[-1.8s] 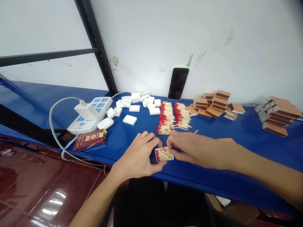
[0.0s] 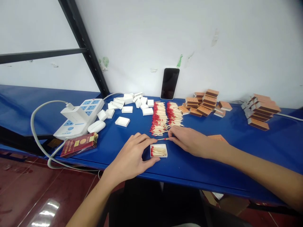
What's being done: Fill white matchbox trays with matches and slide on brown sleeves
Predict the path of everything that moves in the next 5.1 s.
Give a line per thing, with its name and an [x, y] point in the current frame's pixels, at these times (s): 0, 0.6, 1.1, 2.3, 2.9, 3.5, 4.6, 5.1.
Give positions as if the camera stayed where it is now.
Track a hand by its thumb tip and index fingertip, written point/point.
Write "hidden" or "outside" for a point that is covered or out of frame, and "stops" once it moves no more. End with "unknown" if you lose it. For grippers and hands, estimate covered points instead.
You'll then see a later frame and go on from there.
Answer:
small bunch of red-tipped matches: hidden hidden hidden [160, 133] [160, 141] [161, 151] hidden hidden
left hand: [159, 158]/[159, 143] [159, 160]/[158, 148] stops
right hand: [171, 138]/[174, 142] [165, 141]/[167, 144] [165, 139]/[168, 142] [165, 140]/[164, 142] [165, 142]/[167, 144] [168, 151]/[171, 153] [160, 154]/[163, 158] [162, 155]/[164, 157]

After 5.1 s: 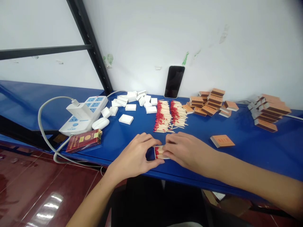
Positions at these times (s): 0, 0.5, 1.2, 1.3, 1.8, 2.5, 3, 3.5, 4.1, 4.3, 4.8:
small bunch of red-tipped matches: hidden hidden [172, 130] [172, 131] [166, 133] [161, 148] hidden hidden hidden hidden hidden
right hand: [166, 153]/[168, 155] [166, 155]/[166, 158] [176, 130]/[177, 134] [176, 131]/[178, 135] [172, 133]/[175, 136] [166, 151]/[169, 153] [163, 150]/[168, 154] [166, 151]/[168, 154] [161, 135]/[166, 139] [166, 136]/[170, 141] [168, 148]/[172, 154]

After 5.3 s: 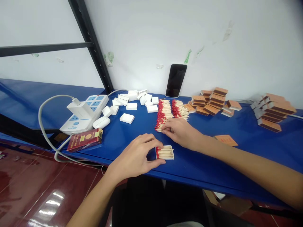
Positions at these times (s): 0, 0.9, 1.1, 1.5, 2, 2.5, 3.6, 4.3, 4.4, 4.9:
brown matchbox sleeve: [226, 141] [226, 141] [226, 141] [226, 141] [226, 141] [212, 155] [280, 121] [277, 123] stops
white matchbox tray: [127, 118] [127, 118] [127, 118] [127, 118] [127, 118] [127, 118] [130, 116] [183, 156] [181, 157] [176, 155]
brown matchbox sleeve: [190, 108] [190, 108] [190, 108] [190, 108] [190, 108] [190, 108] [190, 108] [190, 108] [191, 107] [218, 118]
left hand: [164, 162]/[163, 151] [164, 161]/[160, 147] [165, 160]/[162, 149] [164, 160]/[162, 149] [165, 159]/[165, 147] [167, 160]/[174, 143] [135, 127]/[135, 116] [183, 166]/[186, 164] [180, 165]/[184, 167] [166, 162]/[179, 143]
right hand: [163, 130]/[163, 135] [170, 155]/[171, 159] [170, 149]/[171, 155] [170, 146]/[170, 149] [178, 144]/[178, 147] [215, 166]/[201, 147] [277, 126]/[273, 120] [214, 124]/[209, 118] [200, 113]/[193, 109] [226, 126]/[217, 120]

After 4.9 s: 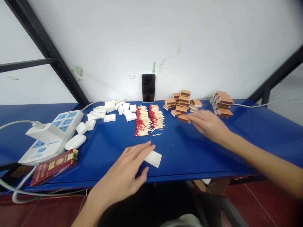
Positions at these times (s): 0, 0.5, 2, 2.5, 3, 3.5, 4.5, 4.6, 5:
brown matchbox sleeve: [186, 117] hidden [195, 134] stops
small bunch of red-tipped matches: hidden hidden [142, 134] [152, 144] [152, 156] hidden hidden hidden hidden
small bunch of red-tipped matches: hidden hidden hidden hidden hidden [142, 135] [144, 145] stops
left hand: [146, 167]/[155, 146] [149, 165]/[155, 149] [141, 135]/[141, 137] [152, 145]/[150, 150] [156, 164]/[157, 155] [152, 168]/[153, 167] [135, 147]/[141, 144] [136, 147]/[142, 145] [137, 145]/[140, 145]
right hand: [192, 122]/[185, 119] [159, 134]/[154, 129] [164, 137]/[166, 139] [163, 137]/[165, 140] [163, 141]/[165, 143] [145, 137]/[146, 138] [149, 143]/[149, 145] stops

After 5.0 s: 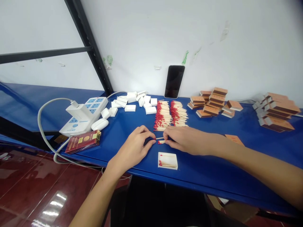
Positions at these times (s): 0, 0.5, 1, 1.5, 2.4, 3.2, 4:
small bunch of red-tipped matches: [162, 142] [161, 141] [171, 145] [171, 141] hidden hidden hidden
left hand: [155, 140]/[158, 140] [155, 139]/[158, 142] [167, 172]/[162, 156] [166, 167]/[161, 153] [167, 168]/[162, 154] [165, 173]/[162, 159] [165, 172]/[161, 158]
right hand: [166, 141]/[168, 144] [163, 141]/[164, 141] [174, 147]/[178, 149] [174, 145]/[179, 151] [166, 135]/[167, 138] [173, 144]/[177, 146] [174, 143]/[177, 147]

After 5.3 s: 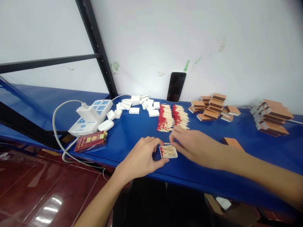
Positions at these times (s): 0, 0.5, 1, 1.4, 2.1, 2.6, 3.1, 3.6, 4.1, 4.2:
small bunch of red-tipped matches: hidden [168, 130] [170, 134] [168, 150] hidden hidden hidden hidden hidden hidden
left hand: [168, 160]/[163, 151] [169, 163]/[164, 151] [169, 164]/[164, 152] [168, 162]/[164, 150] [172, 167]/[164, 155] stops
right hand: [173, 143]/[174, 146] [173, 129]/[174, 130] [175, 136]/[177, 138] [177, 156]/[180, 158] [166, 132]/[165, 132] [161, 131]/[162, 132] [170, 148]/[172, 148] [170, 140]/[170, 142] [172, 131]/[171, 133] [172, 132]/[172, 133]

